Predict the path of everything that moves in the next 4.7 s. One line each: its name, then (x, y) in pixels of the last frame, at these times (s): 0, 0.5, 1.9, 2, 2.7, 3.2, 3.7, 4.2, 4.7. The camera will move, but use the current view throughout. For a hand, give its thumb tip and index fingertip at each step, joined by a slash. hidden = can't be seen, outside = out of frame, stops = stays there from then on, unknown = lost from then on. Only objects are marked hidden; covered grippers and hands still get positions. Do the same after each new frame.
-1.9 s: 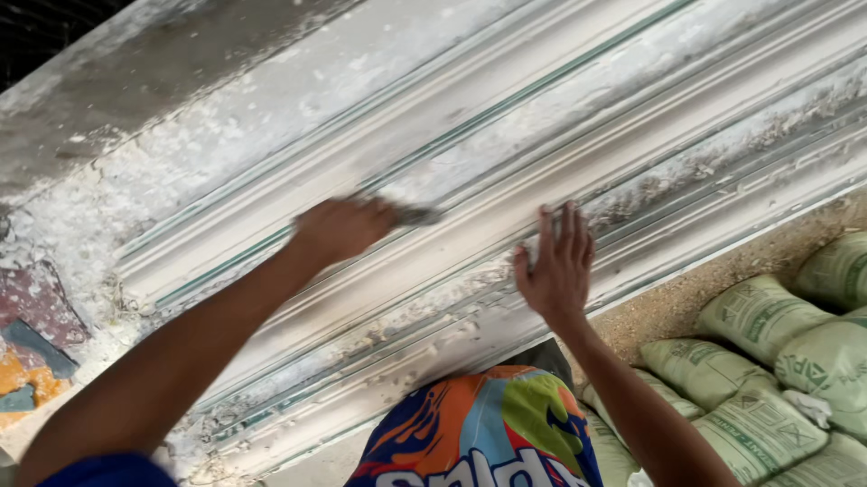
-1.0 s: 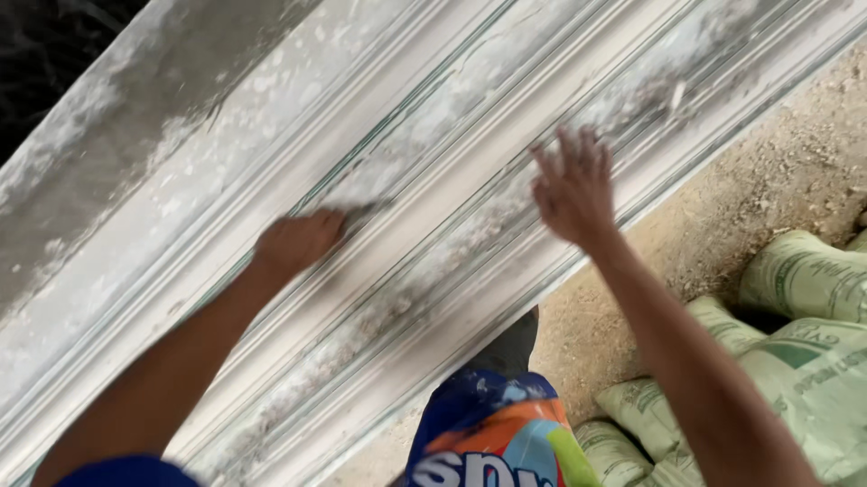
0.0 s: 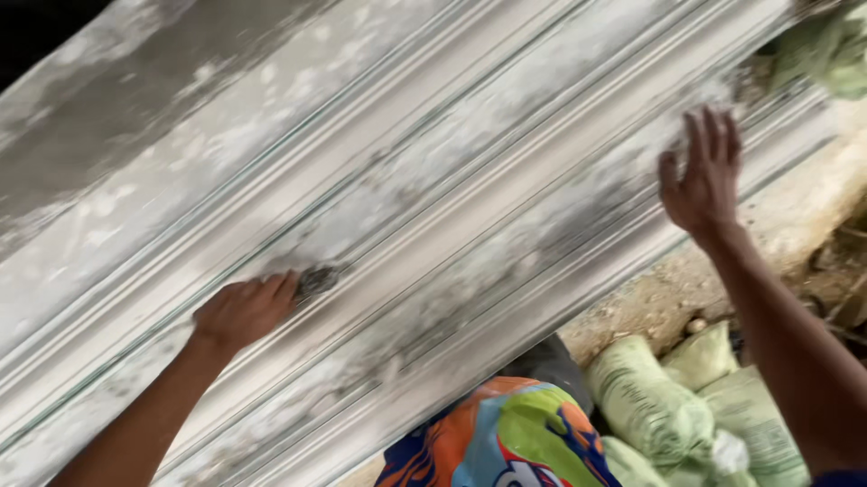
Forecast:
putty knife with purple handle: (303, 287) outside outside outside outside outside outside outside outside
left hand: (295, 308)/(294, 277) outside/(673, 7) outside outside outside outside outside outside outside
right hand: (670, 159)/(691, 120) (654, 151)/(670, 107) outside outside outside outside outside outside outside

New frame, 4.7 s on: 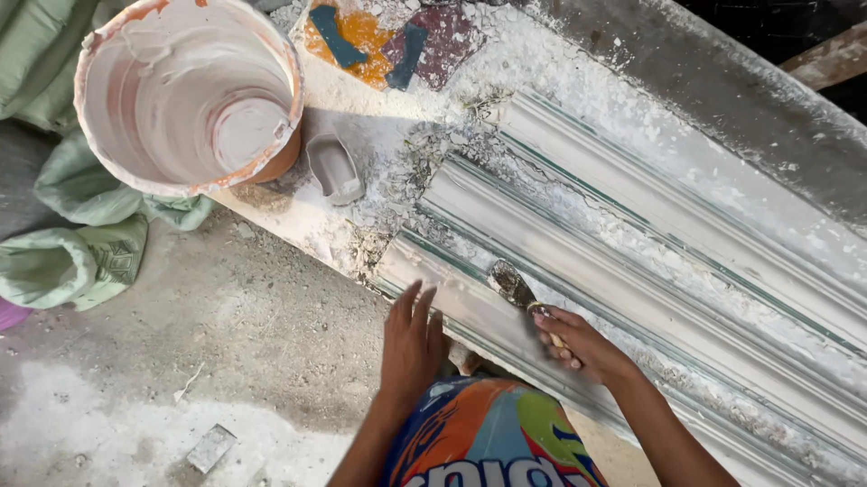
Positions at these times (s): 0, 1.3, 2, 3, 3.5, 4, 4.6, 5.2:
putty knife with purple handle: (527, 302) (464, 268) (595, 342) (544, 321) (599, 349) (482, 284) (598, 360) outside
left hand: (441, 324)/(436, 298) (468, 289)/(451, 282) (594, 364)/(604, 362) (548, 348)/(545, 342) (614, 364)/(589, 361) (487, 309)/(488, 305) (583, 368)/(600, 370) outside
right hand: (541, 325)/(538, 320) (583, 405)/(590, 378) (643, 436)/(710, 452) (650, 439)/(730, 467) (650, 438)/(734, 468) (662, 450)/(731, 482) (708, 481)/outside (699, 480)/outside

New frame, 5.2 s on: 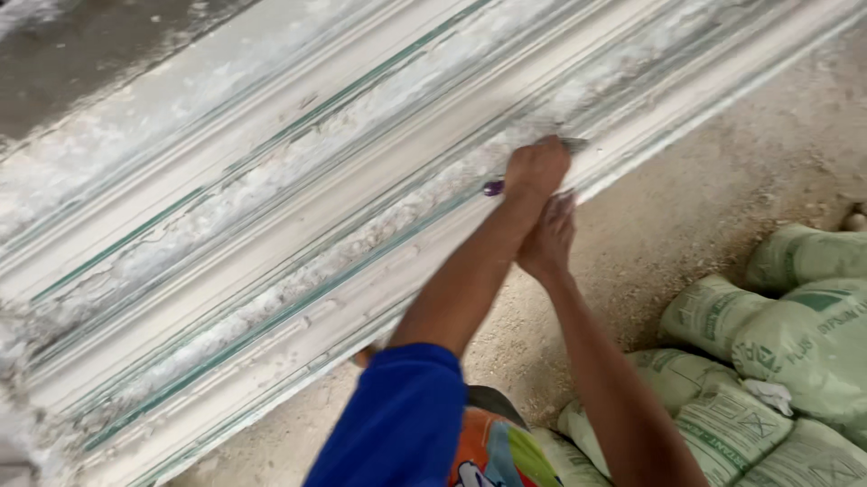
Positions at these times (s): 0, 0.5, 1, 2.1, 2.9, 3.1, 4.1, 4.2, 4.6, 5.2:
putty knife with purple handle: (542, 162) (295, 304) (602, 102) (667, 72) (753, 21) (696, 60) outside (771, 4) outside (766, 21)
left hand: (558, 162)/(556, 159) (303, 306)/(287, 331) (610, 124)/(604, 130) (669, 84)/(662, 80) (766, 12)/(768, 12) (702, 76)/(711, 78) outside (791, 1)/(781, 16) outside (770, 25)/(773, 15)
right hand: (498, 248)/(557, 197) (490, 243)/(555, 204) (551, 242)/(584, 198) (755, 99)/(780, 55) (817, 29)/outside (818, 30)/outside outside outside outside outside

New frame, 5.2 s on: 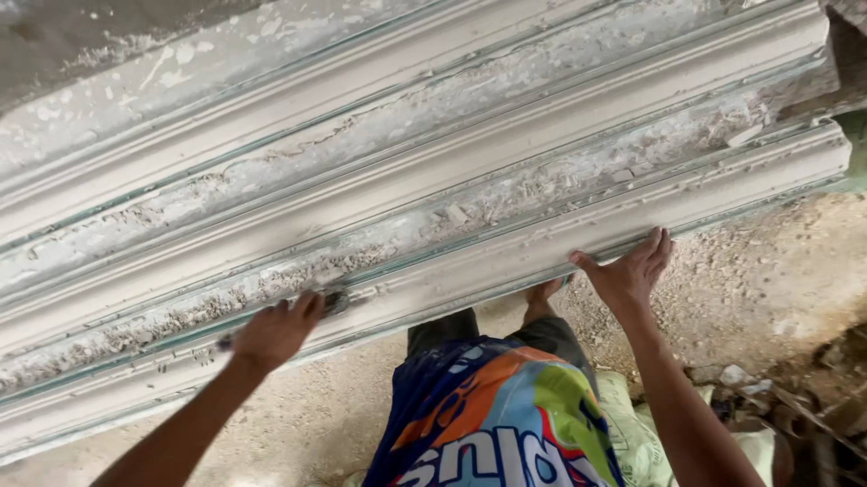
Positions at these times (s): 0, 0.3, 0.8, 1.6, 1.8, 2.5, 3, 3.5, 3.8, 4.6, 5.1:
putty knife with purple handle: (312, 311) (553, 224) (428, 272) (466, 258) (563, 226) (666, 188) (646, 180) (695, 213) (730, 238) outside outside
left hand: (317, 315)/(330, 303) (561, 239)/(569, 228) (431, 290)/(447, 259) (484, 262)/(472, 254) (591, 224)/(568, 238) (674, 203)/(674, 185) (670, 185)/(650, 199) outside (757, 241)/(732, 262) outside outside
right hand: (571, 267)/(658, 237) (592, 278)/(660, 234) (785, 208)/(851, 170) (780, 203)/(833, 178) (773, 205)/(829, 179) (755, 213)/(816, 178) (759, 208)/(815, 176) (771, 211)/(808, 184) (804, 225)/(818, 212) (410, 368)/(402, 359) outside/(256, 481)

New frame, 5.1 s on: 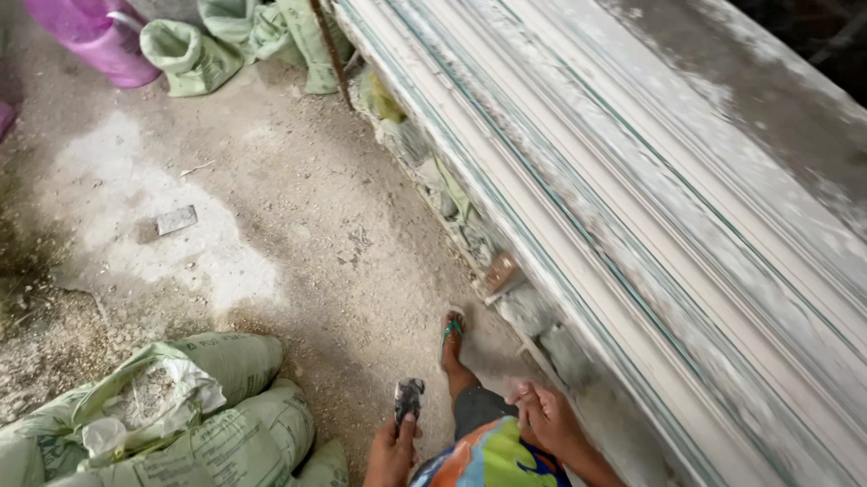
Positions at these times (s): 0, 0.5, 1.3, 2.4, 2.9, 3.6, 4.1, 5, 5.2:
putty knife with purple handle: (406, 409) (361, 185) (358, 20) (362, 27) (359, 18) outside outside (386, 25) outside
left hand: (411, 419)/(420, 433) (359, 183)/(368, 198) outside/(337, 9) (350, 39)/(355, 40) (351, 31)/(354, 34) outside outside (369, 13)/(378, 28) outside/(356, 4)
right hand: (522, 391)/(509, 398) (407, 168)/(404, 168) (345, 29)/(364, 27) (348, 12)/(357, 16) outside/(354, 7) outside (313, 19)/(336, 5) (403, 147)/(429, 171) (392, 181)/(410, 204)

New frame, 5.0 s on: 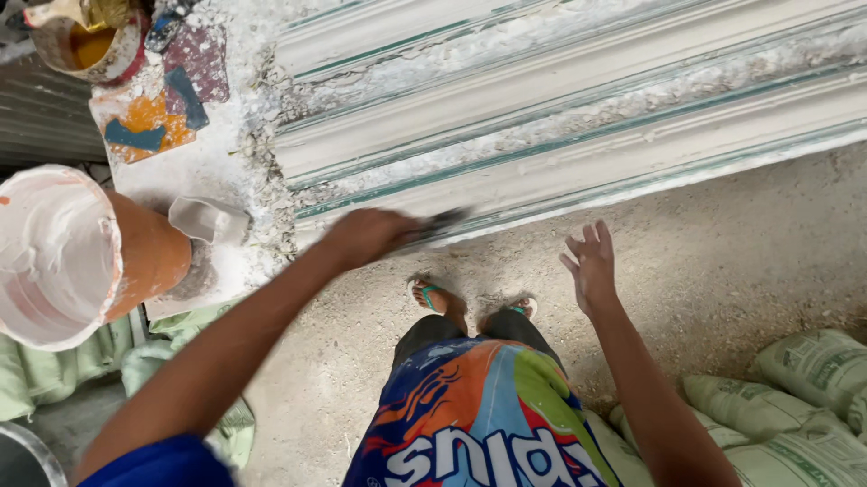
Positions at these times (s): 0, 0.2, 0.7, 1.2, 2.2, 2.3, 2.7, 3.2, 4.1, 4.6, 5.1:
putty knife with purple handle: (427, 226) (364, 250) (420, 235) (672, 178) outside (822, 124) (780, 144) outside outside outside outside
left hand: (409, 245)/(419, 238) (356, 268)/(364, 257) (403, 256)/(406, 248) (627, 209)/(646, 189) (855, 137)/(854, 128) (805, 144)/(793, 133) (759, 160)/(764, 146) outside outside outside outside
right hand: (576, 252)/(604, 229) (616, 279)/(631, 263) (623, 273)/(627, 261) (591, 241)/(610, 237) (765, 202)/(745, 190) (825, 183)/(816, 171) (817, 166)/(828, 153) outside outside outside outside

